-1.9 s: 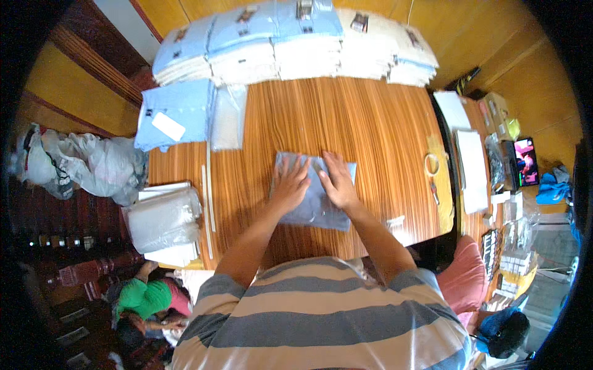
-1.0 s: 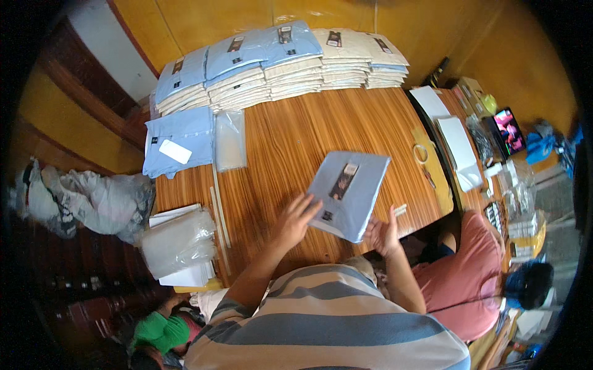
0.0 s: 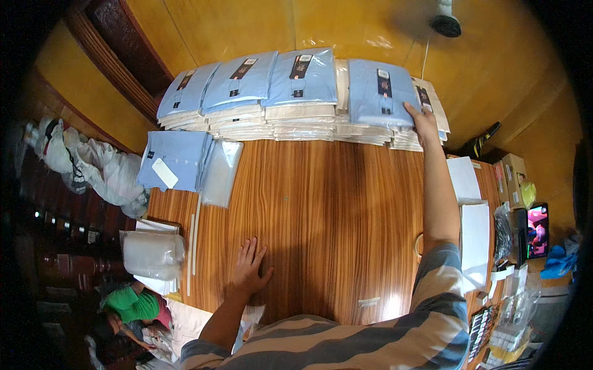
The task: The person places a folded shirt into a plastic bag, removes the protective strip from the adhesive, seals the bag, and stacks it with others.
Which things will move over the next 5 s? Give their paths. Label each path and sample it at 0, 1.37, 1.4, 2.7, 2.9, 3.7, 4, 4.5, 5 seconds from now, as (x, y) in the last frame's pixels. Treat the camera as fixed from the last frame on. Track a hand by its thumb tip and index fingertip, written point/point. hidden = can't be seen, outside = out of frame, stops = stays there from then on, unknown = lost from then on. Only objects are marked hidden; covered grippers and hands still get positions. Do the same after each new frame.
light blue folded garment with tags: (176, 160) (174, 159) (175, 159) (278, 275) (278, 276) (281, 274) (283, 269) (279, 275) (279, 275)
left hand: (271, 269)/(264, 246) (219, 182)/(231, 172) (215, 180)/(228, 170) (250, 276)/(249, 260) (249, 276)/(247, 258) (257, 322)/(249, 310) (259, 310)/(258, 299) (243, 281)/(240, 269) (240, 209)/(229, 192)
right hand: (407, 103)/(408, 105) (200, 152)/(210, 152) (199, 151)/(209, 151) (298, 305)/(290, 291) (298, 291)/(297, 280) (321, 277)/(330, 260) (316, 311)/(322, 300) (261, 241)/(265, 238) (242, 172)/(245, 171)

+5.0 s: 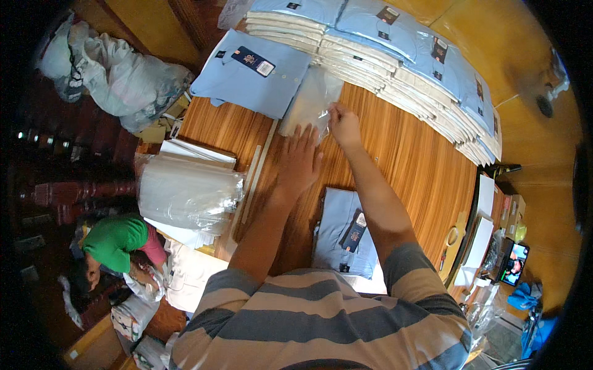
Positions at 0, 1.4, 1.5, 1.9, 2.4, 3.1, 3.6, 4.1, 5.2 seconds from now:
clear plastic bag: (312, 104) (387, 183) (381, 184) (367, 147) (360, 155) (340, 216) (357, 223) (358, 201) (372, 187)
left hand: (321, 152)/(314, 130) (349, 220)/(345, 196) (348, 209)/(343, 195) (332, 174)/(326, 171) (326, 182)/(318, 177) (323, 203)/(316, 200) (315, 230)/(309, 213) (331, 177)/(328, 167) (321, 201)/(316, 190)
right hand: (329, 111)/(328, 110) (395, 194)/(392, 198) (390, 199)/(386, 194) (376, 187)/(377, 185) (375, 200)/(375, 201) (373, 223)/(375, 214) (369, 249)/(376, 238) (380, 193)/(385, 186) (379, 204)/(381, 202)

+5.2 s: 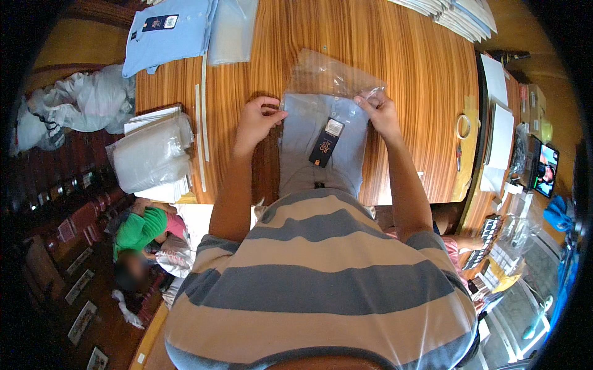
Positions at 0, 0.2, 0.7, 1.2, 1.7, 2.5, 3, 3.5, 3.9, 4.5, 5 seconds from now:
clear plastic bag: (332, 81) (328, 93) (329, 91) (328, 97) (318, 95) (319, 88) (319, 84) (321, 90) (329, 110) stops
left hand: (285, 114)/(278, 105) (278, 107)/(275, 104) (281, 114)/(270, 106) (280, 127)/(278, 124) (267, 127)/(268, 118) (283, 105)/(277, 92) (283, 95)/(281, 96) (278, 107)/(279, 111) (281, 127)/(280, 127) (291, 140)/(278, 133) (288, 140)/(270, 127)
right hand: (356, 101)/(359, 98) (351, 110)/(354, 102) (351, 110)/(350, 105) (352, 107)/(356, 99) (350, 107)/(354, 105) (344, 101)/(352, 98) (347, 98)/(352, 91) (351, 99)/(352, 95) (352, 117)/(356, 114) (355, 141)/(360, 133) (362, 127)/(364, 123)

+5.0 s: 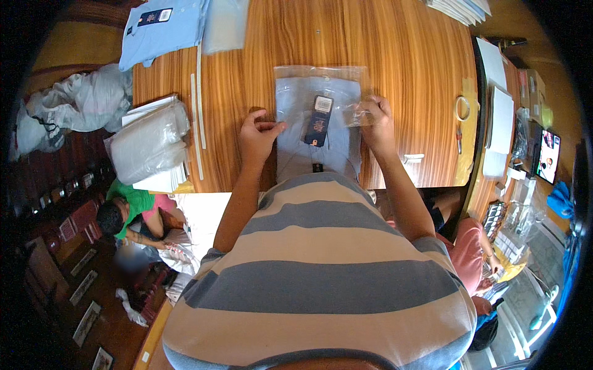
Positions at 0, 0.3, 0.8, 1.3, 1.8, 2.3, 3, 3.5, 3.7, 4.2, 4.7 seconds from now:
clear plastic bag: (322, 96) (319, 91) (316, 88) (321, 85) (317, 84) (318, 93) (315, 99) (314, 95) (313, 95) (308, 91) (312, 114)
left hand: (284, 125)/(266, 113) (283, 125)/(264, 118) (283, 125)/(265, 117) (284, 127)/(274, 123) (289, 121)/(279, 110) (286, 101)/(282, 98) (281, 131)/(262, 119) (281, 127)/(272, 109) (277, 129)/(271, 120) (280, 128)/(269, 108) (276, 162)/(278, 156)
right hand: (358, 109)/(361, 105) (352, 99)/(355, 97) (334, 106)/(331, 97) (329, 97)/(331, 92) (322, 100)/(326, 89) (309, 121)/(320, 95) (352, 126)/(363, 118) (349, 126)/(355, 113) (348, 123)/(359, 108) (347, 124)/(356, 108) (358, 153)/(358, 149)

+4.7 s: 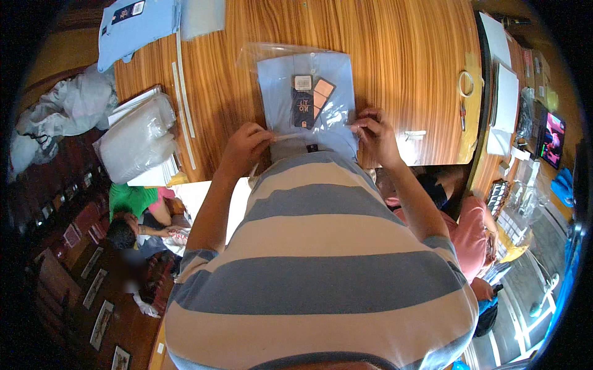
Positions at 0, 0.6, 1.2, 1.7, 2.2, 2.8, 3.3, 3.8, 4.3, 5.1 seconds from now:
light blue folded garment with tags: (308, 104) (308, 102) (312, 106) (302, 82) (285, 78) (302, 122) (308, 125) (276, 86) (295, 69) (299, 69)
clear plastic bag: (304, 91) (306, 96) (313, 103) (302, 80) (290, 79) (310, 124) (314, 115) (292, 88) (305, 85) (309, 85)
left hand: (269, 143)/(271, 137) (277, 152)/(268, 140) (271, 166)/(275, 162) (327, 127)/(333, 112) (328, 168)/(330, 117) (293, 172)/(297, 172) (251, 110)/(252, 94) (322, 101)/(310, 76) (331, 108)/(335, 84) (352, 121)/(365, 106)
right hand: (356, 130)/(356, 126) (350, 144)/(356, 131) (353, 162)/(355, 154) (360, 119)/(364, 115) (327, 104)/(320, 116) (353, 185)/(358, 179) (337, 140)/(361, 102) (355, 124)/(353, 121) (362, 125)/(364, 113) (378, 143)/(374, 134)

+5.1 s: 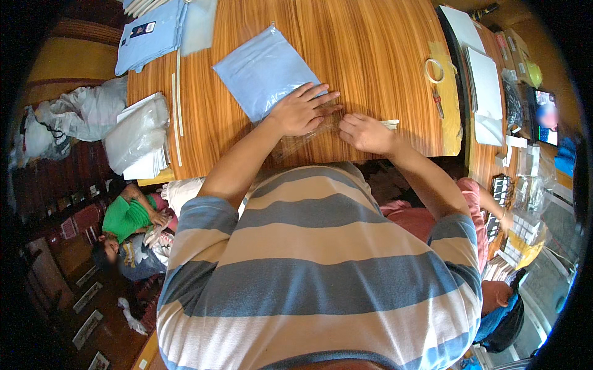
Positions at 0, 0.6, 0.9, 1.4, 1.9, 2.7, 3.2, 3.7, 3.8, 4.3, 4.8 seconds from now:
clear plastic bag: (280, 89) (275, 88) (275, 88) (276, 87) (274, 90) (274, 90) (276, 89) (282, 94) (280, 96) (272, 80) (269, 78)
left hand: (323, 120)/(335, 106) (307, 112)/(325, 95) (313, 115)/(330, 98) (313, 113)/(332, 99) (315, 114)/(332, 99) (316, 114)/(333, 101) (315, 118)/(332, 101) (272, 164)/(283, 136) (272, 166)/(283, 142) (243, 99)/(251, 102) (241, 97)/(241, 102)
right hand: (351, 139)/(345, 130) (323, 132)/(321, 123) (332, 137)/(328, 129) (312, 138)/(313, 131) (312, 164)/(305, 154) (291, 156)/(288, 150) (304, 163)/(294, 153) (339, 137)/(336, 130) (338, 139)/(336, 134) (317, 73)/(317, 76) (315, 66)/(318, 73)

